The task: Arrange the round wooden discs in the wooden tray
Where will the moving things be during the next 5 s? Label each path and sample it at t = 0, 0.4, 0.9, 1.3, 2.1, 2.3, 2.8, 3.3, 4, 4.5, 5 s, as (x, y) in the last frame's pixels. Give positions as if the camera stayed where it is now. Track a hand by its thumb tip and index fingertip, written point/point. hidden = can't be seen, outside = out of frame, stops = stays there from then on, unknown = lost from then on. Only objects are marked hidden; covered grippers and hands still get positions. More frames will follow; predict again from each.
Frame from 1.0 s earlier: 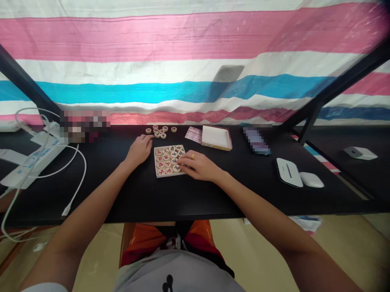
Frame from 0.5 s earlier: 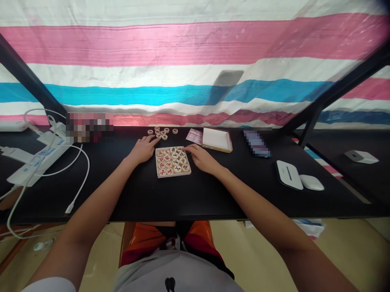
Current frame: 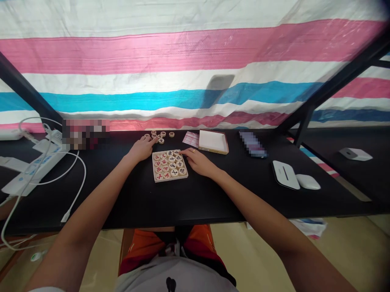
round wooden disc: (154, 140) (147, 149) (161, 153) (164, 153) stops
round wooden disc: (161, 140) (161, 140) (161, 140) (161, 140) (158, 141) (149, 146) (155, 154) stops
left hand: (150, 147)/(158, 137) (148, 152)/(149, 149) (162, 156)/(159, 156) (164, 158)/(167, 158) (150, 145)/(159, 141) (147, 151)/(150, 147) (159, 158)/(158, 153) (161, 158)/(160, 157) (152, 145)/(155, 146) (149, 146)/(148, 136) (151, 147)/(150, 136)

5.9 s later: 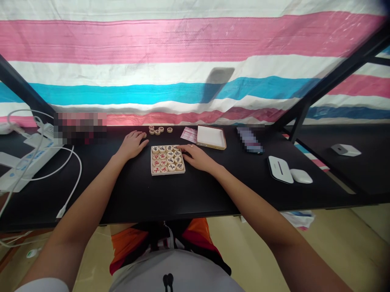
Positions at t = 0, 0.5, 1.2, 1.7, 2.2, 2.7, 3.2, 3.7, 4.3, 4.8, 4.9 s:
round wooden disc: (143, 135) (143, 143) (154, 153) stops
round wooden disc: (152, 131) (152, 131) (152, 131) (152, 131) (152, 131) (152, 131) (152, 131) (152, 131) (151, 133) (144, 148) (147, 146)
left hand: (147, 141)/(146, 135) (146, 145)/(145, 145) (159, 160)/(157, 155) (159, 159)/(160, 150) (160, 158)/(160, 147) (159, 159)/(159, 145) (159, 158)/(160, 147) (154, 142)/(155, 142) (147, 137)/(150, 133) (145, 149)/(141, 152) (149, 148)/(147, 149)

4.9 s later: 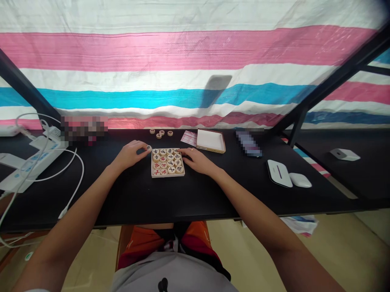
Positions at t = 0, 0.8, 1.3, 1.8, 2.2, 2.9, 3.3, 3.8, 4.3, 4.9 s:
round wooden disc: (149, 148) (163, 157) stops
round wooden disc: (158, 135) (158, 135) (158, 135) (158, 135) (158, 135) (158, 135) (158, 135) (158, 135) (155, 137) (147, 148)
left hand: (151, 150)/(148, 152) (165, 162)/(165, 161) (163, 159)/(166, 157) (165, 161)/(164, 148) (165, 160)/(165, 149) (161, 161)/(164, 150) (161, 157)/(162, 148) (144, 145)/(149, 138) (147, 141)/(156, 138) (144, 155)/(144, 155)

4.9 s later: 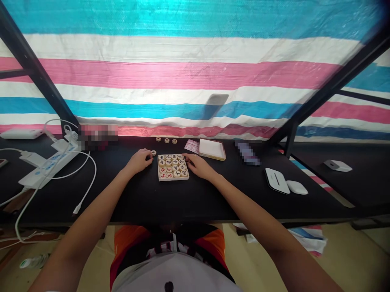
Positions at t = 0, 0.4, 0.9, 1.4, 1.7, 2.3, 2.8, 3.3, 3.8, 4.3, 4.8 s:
round wooden disc: (154, 152) (153, 153) (155, 155) (161, 167) stops
left hand: (151, 159)/(151, 159) (153, 158)/(155, 155) (157, 158)/(157, 155) (163, 172)/(163, 171) (164, 172)/(165, 168) (171, 177)/(174, 175) (168, 167)/(168, 157) (166, 167)/(165, 157) (165, 167)/(166, 158) (162, 159)/(164, 154) (154, 150)/(158, 151)
right hand: (188, 163)/(180, 155) (188, 164)/(181, 156) (188, 164)/(181, 155) (189, 164)/(181, 156) (189, 164)/(181, 156) (189, 164)/(181, 157) (189, 165)/(182, 156) (189, 165)/(181, 157) (189, 165)/(182, 157) (185, 156)/(179, 150) (181, 153)/(178, 154)

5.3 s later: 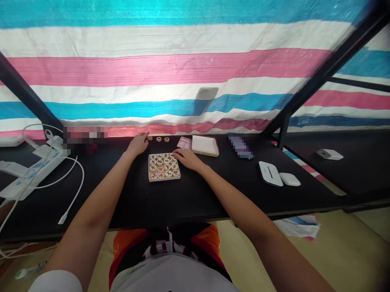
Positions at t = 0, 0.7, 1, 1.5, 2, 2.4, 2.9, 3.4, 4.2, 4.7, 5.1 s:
round wooden disc: (150, 138) (141, 147) (156, 159) (158, 164) (159, 168) stops
round wooden disc: (159, 139) (159, 139) (159, 139) (159, 139) (159, 139) (159, 139) (159, 139) (159, 139) (159, 139) (159, 138) (144, 143)
left hand: (147, 141)/(149, 133) (142, 149)/(142, 149) (157, 164)/(157, 158) (163, 174)/(163, 173) (161, 170)/(161, 158) (160, 171)/(159, 156) (161, 171)/(159, 157) (160, 171)/(159, 157) (149, 153)/(150, 152) (152, 144)/(162, 138) (146, 145)/(147, 144)

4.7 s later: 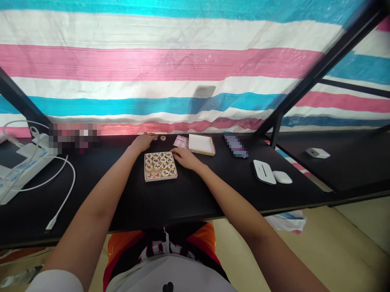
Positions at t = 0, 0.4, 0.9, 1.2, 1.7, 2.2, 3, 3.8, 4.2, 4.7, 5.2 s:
round wooden disc: (155, 137) (140, 142) (149, 170) (151, 175) stops
round wooden disc: (163, 138) (163, 138) (163, 138) (163, 138) (163, 138) (163, 138) (163, 138) (143, 148) (156, 172) stops
pink folded sheet: (181, 142) (181, 142) (181, 142) (181, 142) (181, 142) (181, 142) (181, 142) (181, 142) (181, 142) (175, 146) (175, 147)
left hand: (148, 143)/(158, 137) (142, 144)/(142, 143) (150, 178)/(153, 172) (152, 180)/(156, 175) (154, 177)/(154, 175) (153, 173)/(153, 171) (153, 143)/(162, 135) (149, 151)/(147, 151) (160, 176)/(160, 178) (149, 161)/(150, 161) (150, 161)/(151, 162)
right hand: (174, 154)/(169, 153) (173, 155)/(169, 153) (173, 155)/(169, 153) (173, 155)/(169, 153) (173, 155)/(169, 153) (174, 155)/(169, 153) (175, 153)/(169, 149) (177, 153)/(172, 149) (175, 153)/(173, 150) (173, 155)/(172, 148) (180, 152)/(176, 147)

